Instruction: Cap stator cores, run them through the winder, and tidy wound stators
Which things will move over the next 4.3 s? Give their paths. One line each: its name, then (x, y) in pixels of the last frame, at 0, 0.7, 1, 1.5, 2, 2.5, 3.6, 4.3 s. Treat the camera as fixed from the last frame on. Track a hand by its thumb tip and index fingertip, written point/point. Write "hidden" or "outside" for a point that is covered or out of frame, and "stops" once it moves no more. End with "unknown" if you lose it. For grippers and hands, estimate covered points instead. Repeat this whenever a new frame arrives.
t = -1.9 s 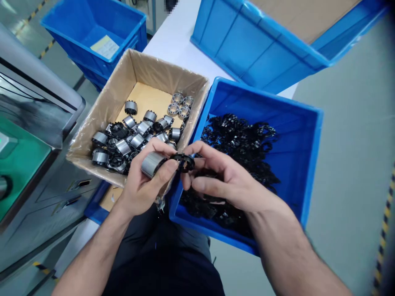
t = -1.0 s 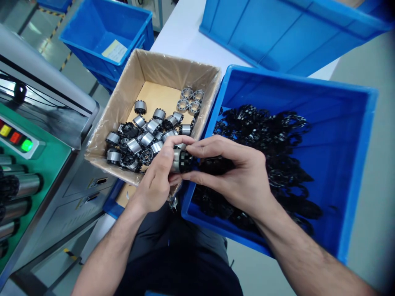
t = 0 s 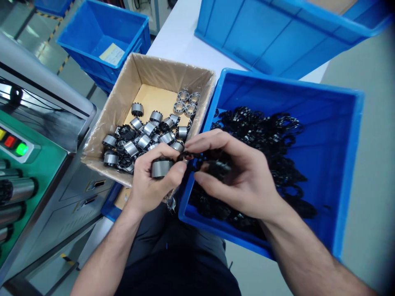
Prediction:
silver stator core: (161, 169) (170, 155) (173, 157) (167, 159) hidden hidden hidden hidden
silver stator core: hidden hidden hidden hidden hidden (174, 72) (174, 156) (175, 159)
silver stator core: hidden hidden hidden hidden hidden (174, 92) (171, 175) (172, 178)
black plastic end cap: (193, 160) (186, 161) (181, 159) (178, 157) hidden hidden hidden hidden
black plastic end cap: hidden hidden hidden hidden hidden (219, 139) (185, 157) (189, 158)
black plastic end cap: hidden hidden hidden hidden hidden (244, 145) (210, 164) (213, 160)
left hand: (188, 161)/(180, 168) (166, 140)/(181, 153) (170, 142)/(183, 148) (181, 155)/(179, 147) (173, 105)/(175, 100) (172, 93)/(174, 83) (170, 142)/(186, 144) (171, 151)/(189, 150)
right hand: (188, 171)/(193, 158) (175, 179)/(186, 153) (177, 173)/(178, 155) (179, 167)/(183, 147) (201, 143)/(207, 134) (208, 155)/(207, 129) (176, 171)/(182, 150) (178, 177)/(180, 149)

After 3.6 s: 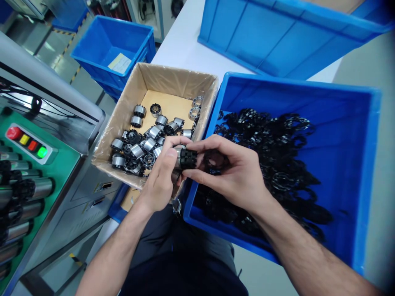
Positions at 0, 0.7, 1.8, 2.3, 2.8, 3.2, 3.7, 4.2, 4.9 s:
silver stator core: (175, 175) (176, 178) (168, 176) (151, 165) (134, 155) (165, 161) (176, 160) (179, 161) (163, 162)
black plastic end cap: (213, 164) (215, 161) (184, 158) (183, 161) hidden hidden hidden hidden hidden
black plastic end cap: hidden hidden (214, 162) (212, 168) (214, 162) (206, 160) (188, 161) (188, 161) (169, 167)
left hand: (174, 144)/(189, 146) (174, 152)/(193, 152) (165, 142)/(181, 151) (188, 160)/(192, 149) (161, 147)/(138, 118) (156, 134)/(180, 162) (170, 148)/(184, 145) (178, 150)/(190, 144) (159, 140)/(172, 157)
right hand: (180, 172)/(186, 151) (182, 177)/(183, 150) (178, 174)/(183, 151) (179, 177)/(179, 159) (202, 144)/(202, 151) (198, 152)/(198, 149) (188, 157)/(187, 151) (186, 156)/(189, 154) (219, 139)/(217, 138)

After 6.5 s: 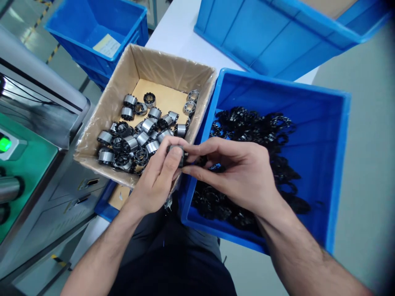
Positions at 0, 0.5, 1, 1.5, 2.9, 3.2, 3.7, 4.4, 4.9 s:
silver stator core: hidden hidden hidden (177, 111) (177, 149) (171, 151) (190, 163) (189, 166) (189, 168)
silver stator core: hidden hidden hidden (181, 134) (182, 165) (180, 165) (188, 181) (185, 186) (187, 189)
black plastic end cap: hidden hidden hidden hidden (215, 156) (203, 160) (200, 161) (197, 167) (198, 170)
black plastic end cap: hidden hidden hidden hidden (230, 138) (220, 138) (212, 138) (219, 149) (217, 159)
left hand: (182, 147)/(189, 152) (181, 113)/(177, 93) (185, 102)/(190, 99) (184, 127)/(184, 115) (219, 168)/(188, 150) (220, 178)/(183, 151) (191, 147)/(196, 138) (186, 152)/(204, 138) (186, 156)/(202, 141)
right hand: (179, 169)/(183, 160) (220, 143)/(218, 137) (207, 162)/(203, 145) (211, 155)/(201, 149) (232, 156)/(229, 144) (205, 159)/(210, 150) (199, 156)/(199, 147) (203, 165)/(199, 172) (205, 166)/(199, 175)

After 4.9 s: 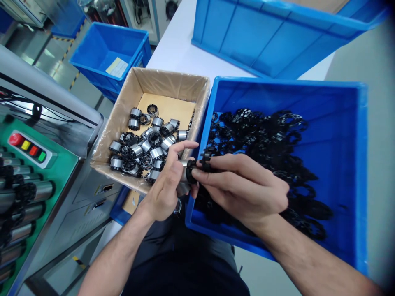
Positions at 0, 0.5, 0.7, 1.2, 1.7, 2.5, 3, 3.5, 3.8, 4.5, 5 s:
silver stator core: (184, 170) (168, 158) (176, 157) (182, 162) (182, 169) hidden hidden hidden hidden hidden hidden
silver stator core: (183, 188) hidden hidden hidden hidden (170, 158) (171, 168) (172, 169) (171, 171) (179, 163) (178, 166)
black plastic end cap: (207, 160) (198, 159) (193, 165) (193, 167) (192, 169) hidden hidden hidden hidden hidden hidden
black plastic end cap: hidden hidden hidden hidden hidden hidden hidden (199, 165) (200, 174) (190, 164) (187, 165)
black plastic end cap: hidden hidden hidden hidden hidden hidden hidden (211, 175) (260, 142) (217, 159) (210, 162)
left hand: (179, 160)/(197, 145) (167, 138)/(171, 137) (170, 143)/(182, 146) (177, 155)/(195, 148) (192, 173)/(199, 162) (186, 164)/(178, 138) (159, 153)/(183, 169) (207, 182)/(187, 168) (208, 190)/(187, 173) (176, 157)/(189, 154) (178, 162)/(192, 152)
right hand: (198, 168)/(190, 176) (183, 176)/(196, 155) (191, 165)/(191, 159) (197, 163)/(191, 167) (194, 169)/(186, 173) (214, 174)/(204, 167) (217, 154)/(223, 151) (200, 198)/(220, 189) (232, 178)/(243, 167) (187, 178)/(195, 163) (182, 186)/(190, 169)

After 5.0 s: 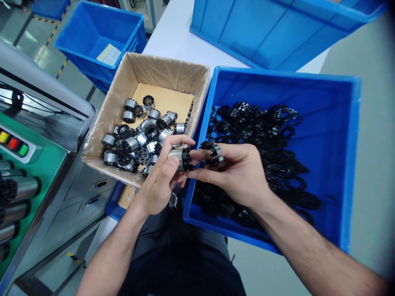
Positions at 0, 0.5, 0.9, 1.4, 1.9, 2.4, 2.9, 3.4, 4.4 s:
silver stator core: (177, 160) (182, 164) (165, 160) (179, 157) (177, 156) (178, 157) (139, 168) hidden hidden
black plastic end cap: (186, 159) (190, 165) (170, 161) hidden hidden hidden hidden hidden hidden
black plastic end cap: (212, 155) (213, 165) (215, 146) (192, 157) (186, 156) (186, 160) hidden hidden hidden
left hand: (177, 156)/(191, 146) (181, 160)/(197, 147) (169, 138)/(172, 151) (177, 142)/(191, 149) (174, 143)/(192, 142) (181, 151)/(196, 149) (146, 172)/(149, 160) (81, 295)/(76, 274) outside
right hand: (182, 181)/(190, 163) (181, 191)/(193, 174) (202, 159)/(200, 166) (186, 172)/(206, 165) (183, 170)/(185, 153) (181, 177)/(185, 163) (214, 135)/(217, 140) (200, 156)/(201, 152) outside

